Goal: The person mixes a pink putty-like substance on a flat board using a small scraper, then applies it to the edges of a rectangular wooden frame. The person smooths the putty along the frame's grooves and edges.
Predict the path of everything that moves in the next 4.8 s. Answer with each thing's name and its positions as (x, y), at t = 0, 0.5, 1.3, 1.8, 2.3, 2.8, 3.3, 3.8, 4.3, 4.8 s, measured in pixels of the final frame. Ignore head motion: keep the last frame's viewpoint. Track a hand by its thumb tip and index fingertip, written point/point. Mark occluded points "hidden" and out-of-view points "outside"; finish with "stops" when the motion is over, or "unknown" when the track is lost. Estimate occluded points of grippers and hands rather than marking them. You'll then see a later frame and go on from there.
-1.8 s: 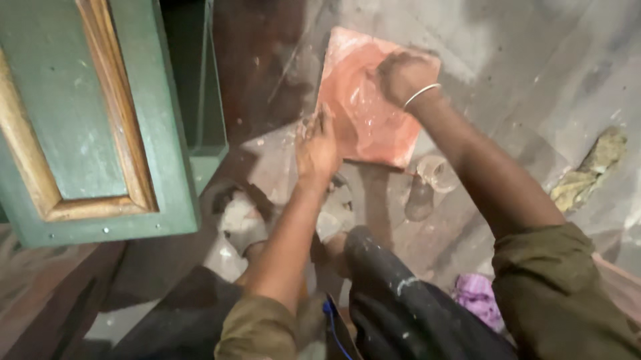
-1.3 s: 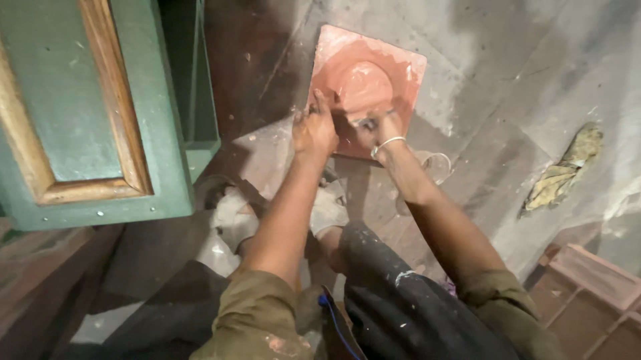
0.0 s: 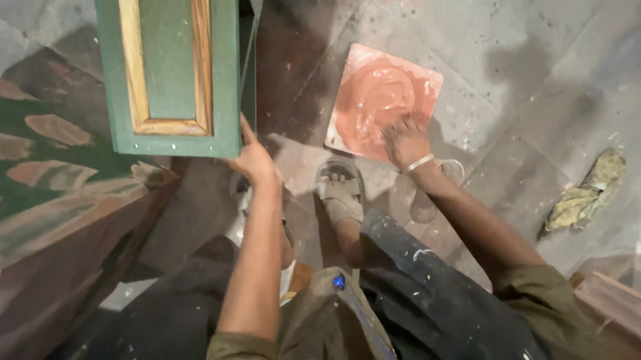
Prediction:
green drawer with wooden frame trim: (170, 45) (167, 39) (228, 44) (220, 100) (234, 103) (216, 126) (24, 352) outside outside outside
small putty scraper with blue grip: (395, 126) (394, 102) (388, 125) (409, 117) (387, 125) (405, 116) (429, 117) (272, 338) (257, 303) (276, 285)
left hand: (240, 115)/(216, 119) (234, 119)/(213, 123) (231, 134)/(217, 128) (172, 150)/(170, 140) (161, 141)/(160, 130) (144, 150)/(149, 137) (189, 197)/(219, 162) (195, 211)/(196, 186) (181, 230)/(185, 200) (170, 235)/(203, 193)
right hand: (388, 144)/(384, 133) (389, 125)/(388, 121) (384, 130)/(383, 131) (398, 138)/(392, 129) (379, 128)/(372, 124) (402, 127)/(400, 121) (444, 123)/(435, 116) (297, 345)/(258, 335) (284, 321)/(246, 317) (301, 297)/(265, 280)

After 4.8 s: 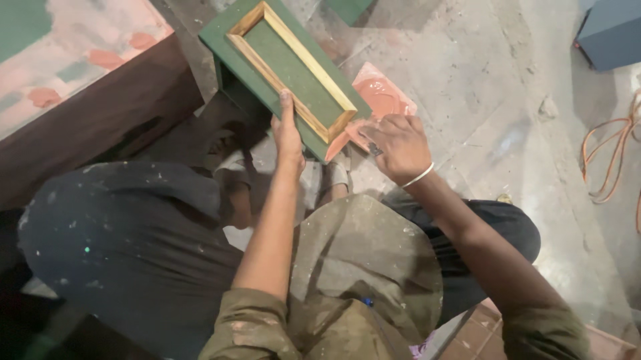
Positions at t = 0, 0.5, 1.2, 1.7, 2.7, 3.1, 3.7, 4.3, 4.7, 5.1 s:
green drawer with wooden frame trim: (288, 72) (288, 74) (291, 72) (290, 74) (288, 72) (298, 72) (321, 103) (307, 90) (307, 80) (306, 74)
small putty scraper with blue grip: (363, 137) (348, 146) (358, 143) (366, 138) (348, 153) (410, 113) (403, 39) (377, 53) (357, 20) (373, 37)
left hand: (282, 94)/(289, 91) (282, 94)/(291, 91) (284, 96)/(292, 94) (284, 97)/(293, 93) (292, 92)/(290, 88) (307, 89)/(279, 70) (308, 103)/(319, 80) (314, 75)/(305, 56) (324, 59)/(293, 44) (323, 57)/(298, 37)
right hand: (375, 150)/(361, 128) (367, 165)/(343, 143) (375, 161)/(355, 142) (387, 155)/(366, 137) (350, 170)/(336, 151) (415, 118)/(411, 104) (406, 50)/(400, 34) (381, 75)/(382, 58) (363, 25)/(355, 14) (383, 47)/(368, 38)

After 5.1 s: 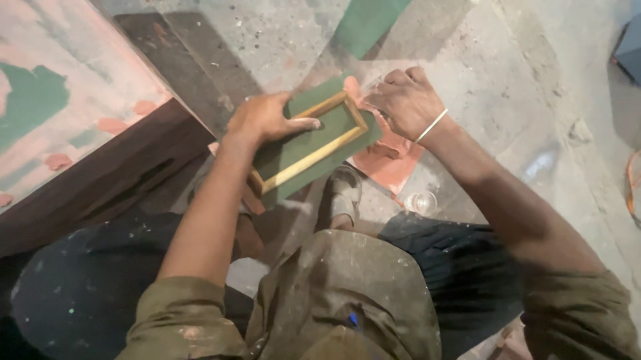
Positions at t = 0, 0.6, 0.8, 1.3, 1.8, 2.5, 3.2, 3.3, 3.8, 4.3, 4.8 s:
small putty scraper with blue grip: (371, 102) (377, 99) (354, 87) (383, 133) (380, 124) (386, 134) (370, 157) (381, 144) (365, 160) (391, 154) (364, 162)
left hand: (318, 130)/(294, 104) (320, 120)/(286, 105) (323, 120)/(289, 105) (320, 119)/(287, 106) (320, 118)/(286, 106) (318, 118)/(287, 106) (318, 116)/(287, 105) (318, 116)/(288, 106) (318, 118)/(290, 103) (318, 120)/(289, 110) (324, 115)/(294, 112)
right hand: (382, 112)/(365, 103) (385, 110)/(373, 88) (363, 89)/(350, 80) (394, 144)/(382, 134) (398, 138)/(389, 120) (408, 146)/(385, 135) (379, 174)/(369, 151) (385, 160)/(379, 137) (373, 169)/(362, 153) (394, 167)/(383, 147) (361, 183)/(353, 165)

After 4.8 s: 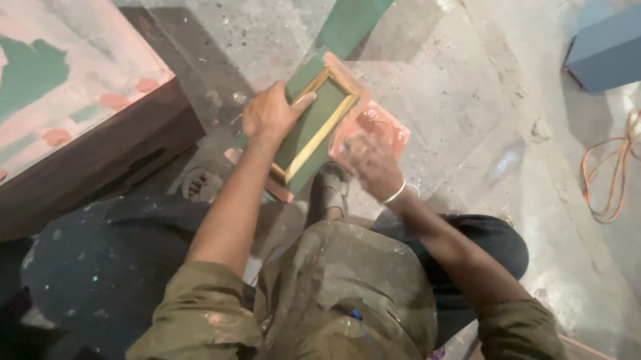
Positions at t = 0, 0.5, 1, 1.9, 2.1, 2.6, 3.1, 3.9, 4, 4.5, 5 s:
green drawer with wooden frame trim: (303, 126) (302, 127) (302, 123) (301, 122) (301, 119) (300, 120) (302, 116) (313, 113) (312, 112) (302, 130) (300, 106)
small putty scraper with blue grip: (351, 146) (357, 129) (335, 152) (311, 189) (321, 169) (335, 154) (316, 185) (362, 129) (353, 136) (377, 168) (391, 160)
left hand: (314, 100)/(284, 96) (310, 99)/(280, 95) (309, 97)/(279, 96) (305, 96)/(276, 93) (305, 96)/(277, 93) (305, 96)/(278, 93) (303, 94)/(277, 87) (309, 91)/(285, 77) (308, 91)/(285, 77) (285, 92)/(285, 105) (272, 101)/(275, 110)
right hand: (347, 167)/(340, 149) (368, 135)/(352, 125) (339, 170)/(326, 148) (319, 206)/(305, 186) (325, 193)/(312, 169) (345, 175)/(331, 153) (333, 197)/(314, 179) (361, 131)/(360, 130) (352, 142)/(348, 138) (383, 173)/(384, 164) (398, 165)/(393, 147)

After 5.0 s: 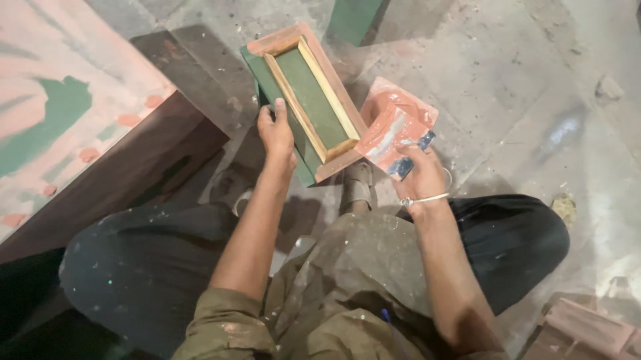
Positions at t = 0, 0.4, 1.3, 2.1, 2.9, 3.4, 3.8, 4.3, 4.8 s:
green drawer with wooden frame trim: (309, 102) (308, 121) (314, 127) (318, 132) (314, 128) (318, 117) stops
small putty scraper with blue grip: (396, 141) (398, 126) (347, 56) (347, 105) (355, 151) (312, 166) (304, 168) (297, 143) (283, 98)
left hand: (280, 101)/(286, 110) (274, 113)/(282, 120) (283, 115)/(271, 104) (283, 112)/(279, 106) (277, 111)/(278, 104) (278, 109)/(279, 94) (276, 110)/(277, 92) (276, 117)/(279, 99) (274, 113)/(276, 93)
right hand: (402, 144)/(397, 127) (403, 124)/(397, 108) (345, 62)/(353, 75) (344, 101)/(352, 105) (347, 155)/(361, 159) (338, 175)/(314, 162) (318, 167)/(301, 165) (309, 145)/(295, 148) (307, 106)/(281, 101)

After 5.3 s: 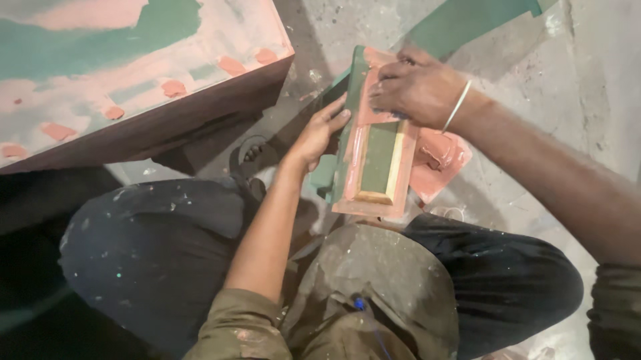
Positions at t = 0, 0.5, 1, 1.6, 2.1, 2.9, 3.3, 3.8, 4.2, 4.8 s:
green drawer with wooden frame trim: (381, 132) (377, 136) (364, 132) (365, 130) (372, 133) (367, 123) (367, 125) (369, 124) (369, 119) (370, 118)
small putty scraper with blue grip: (379, 100) (442, 76) (424, 155) (408, 165) (452, 80) (353, 225) (356, 217) (392, 173) (388, 152) (396, 111)
left hand: (349, 114)/(351, 95) (348, 110)/(346, 95) (337, 71)/(337, 71) (337, 63)/(343, 75) (345, 61)/(347, 75) (325, 79)/(344, 77) (329, 82)/(343, 78) (336, 81)/(343, 86) (339, 80)/(344, 89) (340, 77)/(344, 85)
right hand: (390, 111)/(375, 104) (458, 79)/(440, 74) (415, 161)/(414, 158) (408, 167)/(408, 169) (462, 91)/(456, 80) (358, 239)/(356, 208) (363, 234)/(359, 209) (404, 187)/(382, 174) (404, 167)/(384, 158) (413, 121)/(392, 112)

